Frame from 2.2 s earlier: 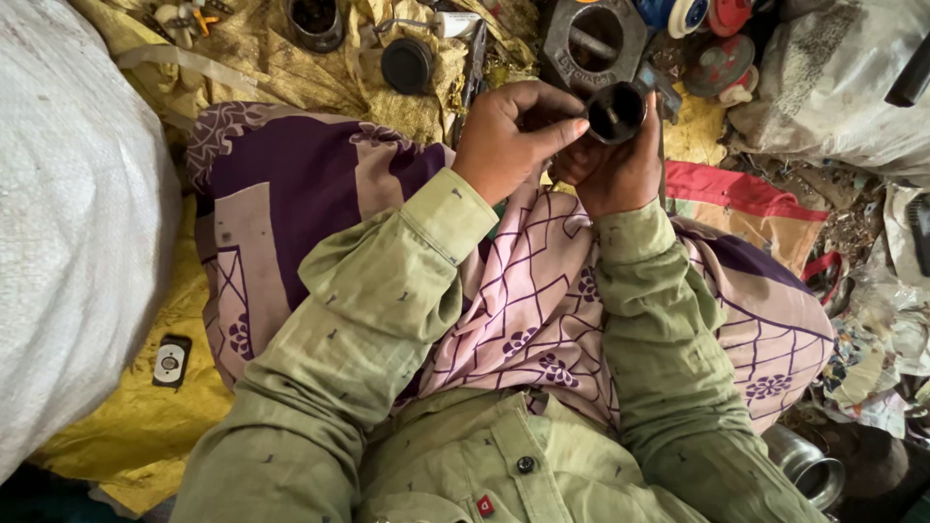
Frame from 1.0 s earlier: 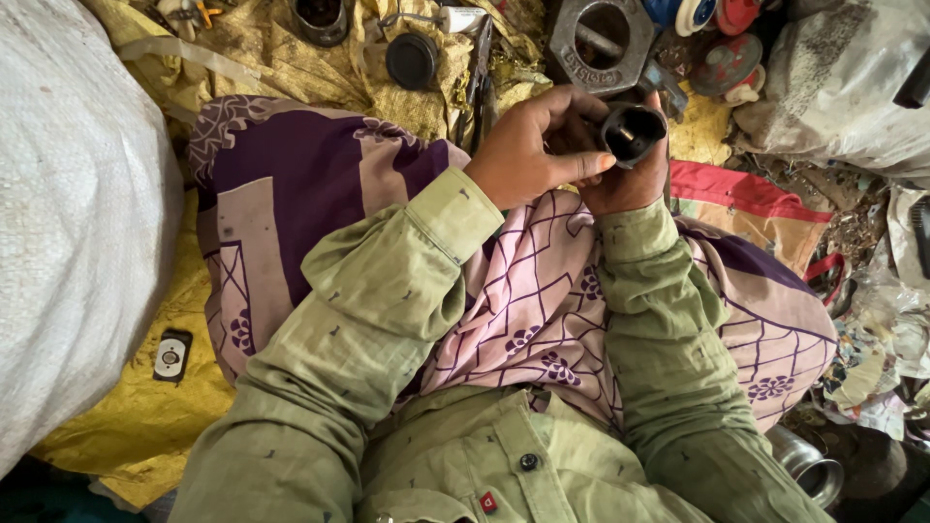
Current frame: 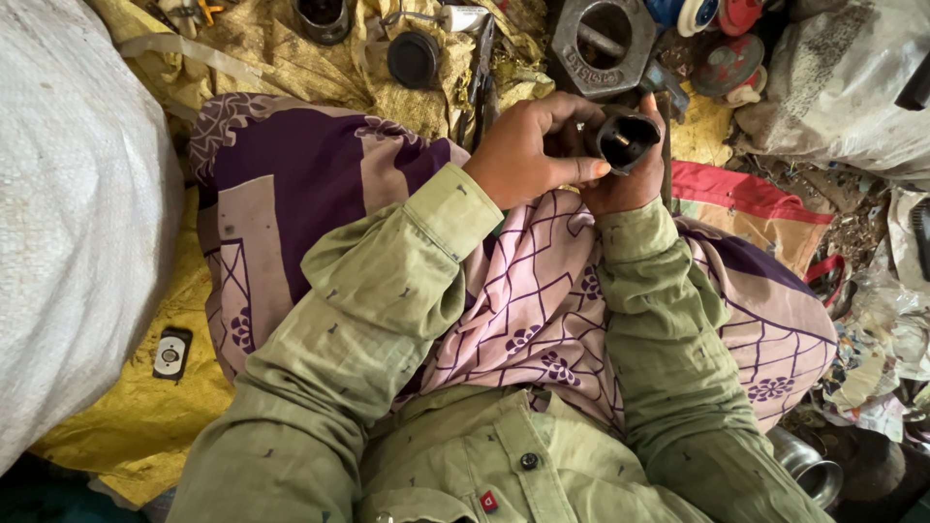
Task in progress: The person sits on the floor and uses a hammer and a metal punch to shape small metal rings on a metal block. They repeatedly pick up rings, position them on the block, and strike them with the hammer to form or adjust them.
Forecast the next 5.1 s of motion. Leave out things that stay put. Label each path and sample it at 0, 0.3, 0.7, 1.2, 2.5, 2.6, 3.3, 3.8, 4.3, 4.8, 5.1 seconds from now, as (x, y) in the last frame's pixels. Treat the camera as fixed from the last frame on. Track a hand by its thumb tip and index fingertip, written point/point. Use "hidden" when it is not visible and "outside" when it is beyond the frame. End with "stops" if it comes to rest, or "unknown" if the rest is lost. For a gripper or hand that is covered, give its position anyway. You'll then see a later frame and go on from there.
small dark metal piston: (625, 141) (623, 141) (623, 141) (600, 135) (482, 36) (500, 52) (538, 85) (530, 79) (534, 85) (598, 73) (643, 66)
long steel punch (chisel): hidden hidden hidden hidden (582, 93) (615, 94) (702, 132) (663, 131) (660, 133) (767, 69) (783, 56)
left hand: (600, 175)/(598, 125) (602, 175)/(598, 125) (613, 172)/(604, 119) (605, 178)/(601, 105) (500, 68)/outside (510, 84)/(499, 13) (536, 120)/(544, 50) (551, 111)/(539, 44) (533, 123)/(541, 52) (590, 113)/(605, 30) (638, 110)/(650, 33)
right hand: (659, 100)/(598, 114) (658, 100)/(596, 115) (650, 115)/(592, 116) (639, 102)/(580, 102) (608, 92)/(610, 84) (655, 96)/(639, 91) (720, 136)/(725, 114) (655, 149)/(668, 117) (645, 143)/(673, 108) (757, 78)/(781, 61) (783, 60)/(818, 34)

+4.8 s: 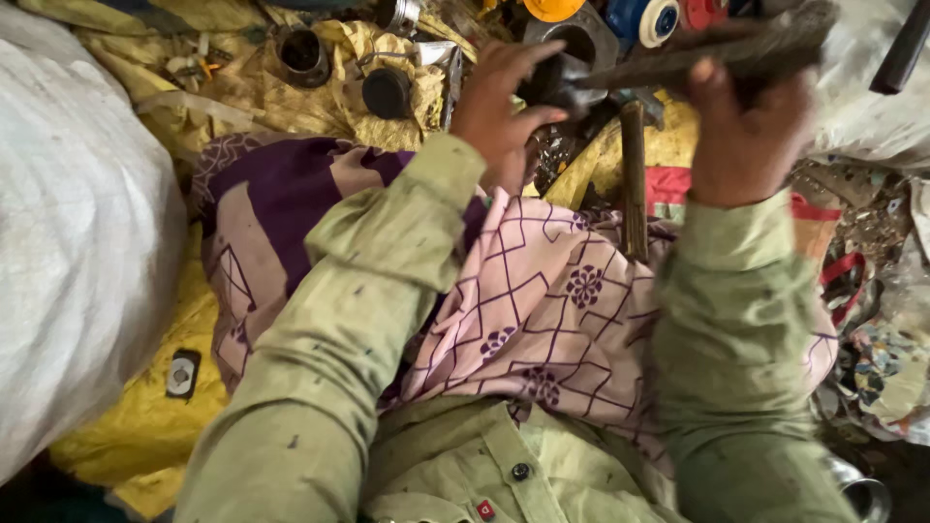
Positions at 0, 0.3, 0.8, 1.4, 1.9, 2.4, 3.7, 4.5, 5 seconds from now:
small dark metal piston: (559, 84) (606, 73) (597, 64) (602, 43) hidden hidden hidden hidden hidden
long steel punch (chisel): (705, 58) (720, 44) (703, 40) (695, 46) (668, 43) hidden outside outside outside
wooden-handled hammer: (634, 160) (634, 160) (634, 160) (634, 160) (634, 160) (634, 160) (705, 135) outside outside
left hand: (559, 123)/(558, 45) (609, 115)/(607, 42) (591, 97)/(584, 22) (592, 75)/(590, 8) (622, 74)/(632, 7) outside outside (644, 15)/outside (638, 16)/outside
right hand: (697, 68)/(716, 49) (721, 48)/(748, 19) (679, 50)/(709, 33) (662, 51)/(671, 32) (635, 45)/(674, 7) (732, 126)/(731, 112) (666, 153)/(717, 120) (918, 173)/outside outside

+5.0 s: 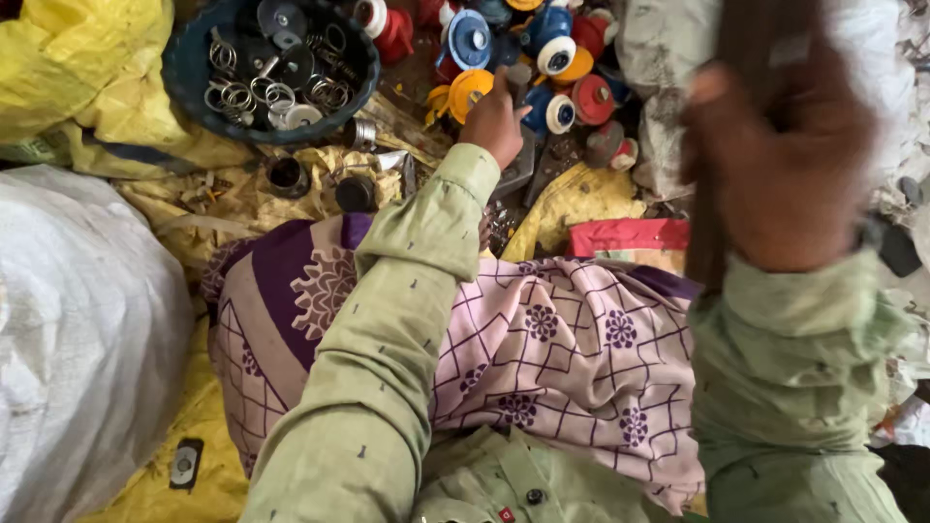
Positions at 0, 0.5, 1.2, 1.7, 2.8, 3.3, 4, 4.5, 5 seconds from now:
small dark metal piston: hidden hidden hidden hidden hidden hidden hidden (488, 127) (506, 204)
long steel punch (chisel): (516, 87) (518, 93) (522, 91) (527, 95) (522, 97) (518, 94) (508, 92) (426, 120) (429, 195)
wooden-handled hammer: (748, 80) (715, 70) (738, 65) (754, 137) (794, 119) (761, 90) (587, 237) (548, 238) (542, 248)
left hand: (524, 112)/(504, 69) (526, 119)/(514, 83) (529, 115)/(512, 75) (531, 118)/(514, 78) (523, 122)/(509, 78) (516, 126)/(505, 74) (529, 104)/(501, 78) (377, 110)/(403, 103) (392, 180)/(424, 180)
right hand: (692, 100)/(719, 49) (688, 85)/(702, 60) (674, 79)/(675, 83) (736, 55)/(732, 64) (810, 52)/(772, 76) (738, 62)/(725, 83) (584, 206)/(595, 198) (542, 226)/(539, 218) (540, 233)/(548, 233)

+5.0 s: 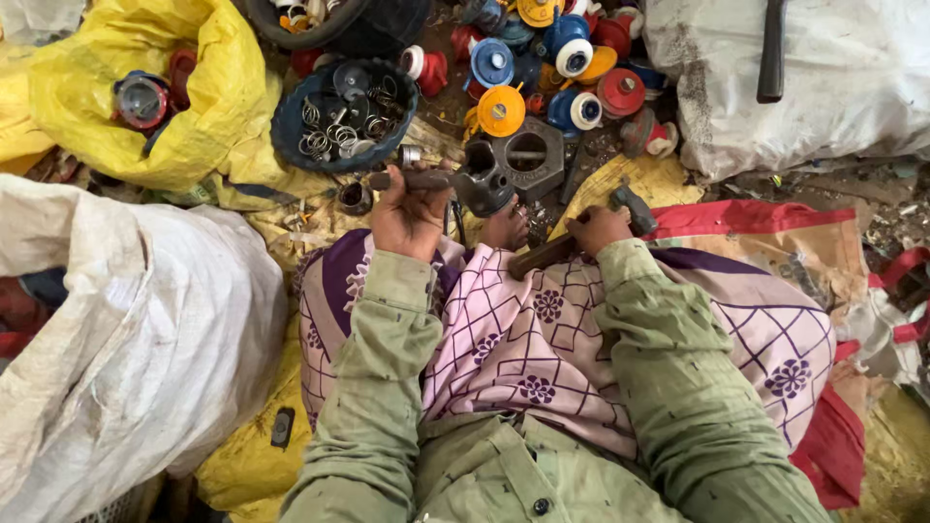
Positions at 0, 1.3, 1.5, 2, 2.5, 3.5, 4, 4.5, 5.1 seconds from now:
small dark metal piston: (484, 182) (532, 145) (531, 149) (533, 149) (524, 150) hidden hidden hidden hidden
long steel punch (chisel): (417, 180) (511, 112) (509, 111) (512, 106) (507, 107) (505, 99) (510, 107) (517, 113) (523, 117)
wooden-handled hammer: (578, 240) (588, 228) (587, 229) (587, 231) (581, 248) (596, 204) (519, 48) outside (593, 1)
left hand: (387, 170)/(411, 169) (531, 84)/(523, 110) (525, 82)/(522, 103) (527, 83)/(525, 107) (523, 70)/(519, 103) (521, 89)/(519, 103) (520, 96)/(521, 101) (527, 102)/(529, 110) (534, 106)/(533, 112)
right hand: (570, 224)/(584, 225) (573, 187)/(587, 194) (570, 189)/(587, 194) (571, 191)/(586, 198) (571, 228)/(595, 235) (579, 210)/(586, 205) (512, 103)/(520, 21) (500, 49)/outside (551, 68)/(577, 55)

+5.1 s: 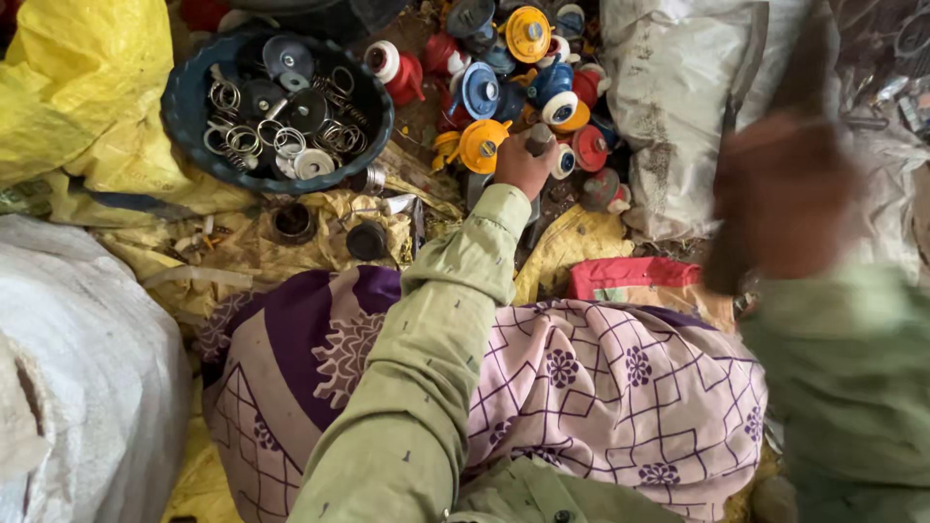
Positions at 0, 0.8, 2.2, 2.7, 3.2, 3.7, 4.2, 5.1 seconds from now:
wooden-handled hammer: (792, 109) (695, 134) (771, 188) (848, 243) (835, 240) (851, 154) (677, 174) (848, 206)
right hand: (721, 159)/(725, 144) (648, 182)/(649, 170) (654, 201)/(676, 146) (719, 205)/(751, 139) (773, 200)/(776, 189) (747, 192)/(764, 142) (677, 189)/(678, 146) (672, 193)/(704, 133)

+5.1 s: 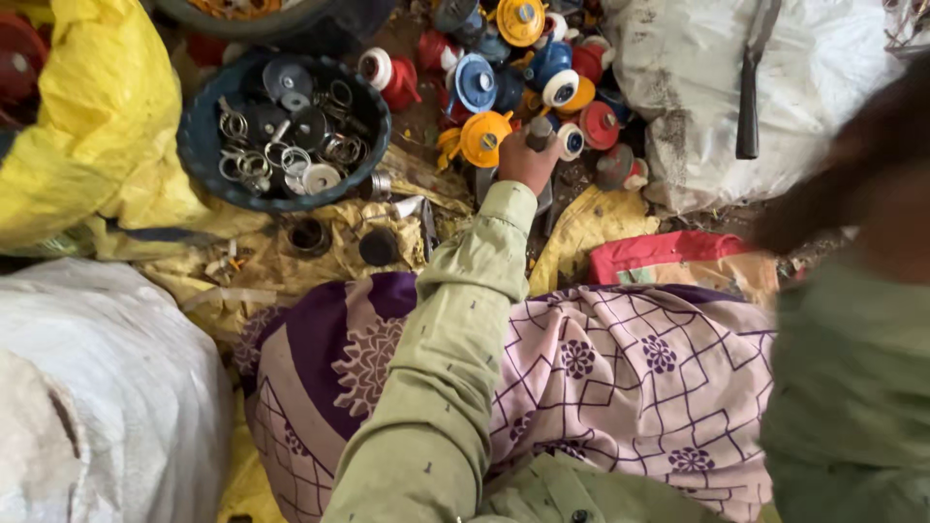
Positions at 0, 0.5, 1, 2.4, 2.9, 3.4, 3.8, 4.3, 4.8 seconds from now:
small dark metal piston: hidden hidden hidden (557, 263) (620, 244) (693, 263) (700, 265) (690, 267) (690, 266)
long steel punch (chisel): (538, 137) (534, 131) (530, 138) (479, 285) (522, 278) (594, 299) stops
wooden-handled hammer: (850, 160) (900, 187) (788, 111) (582, 265) (578, 267) (572, 262) stops
left hand: (555, 134)/(545, 137) (553, 134)/(546, 137) (548, 135)/(541, 139) (431, 254)/(421, 301) (456, 250)/(475, 291) (546, 281)/(550, 323) (556, 289)/(558, 328) (551, 289)/(549, 325) (573, 286)/(563, 317)
right hand: (660, 168)/(689, 102) (753, 137)/(781, 82) (738, 163)/(746, 111) (579, 254)/(572, 245) (575, 254)/(568, 248) (567, 254)/(562, 251) stops

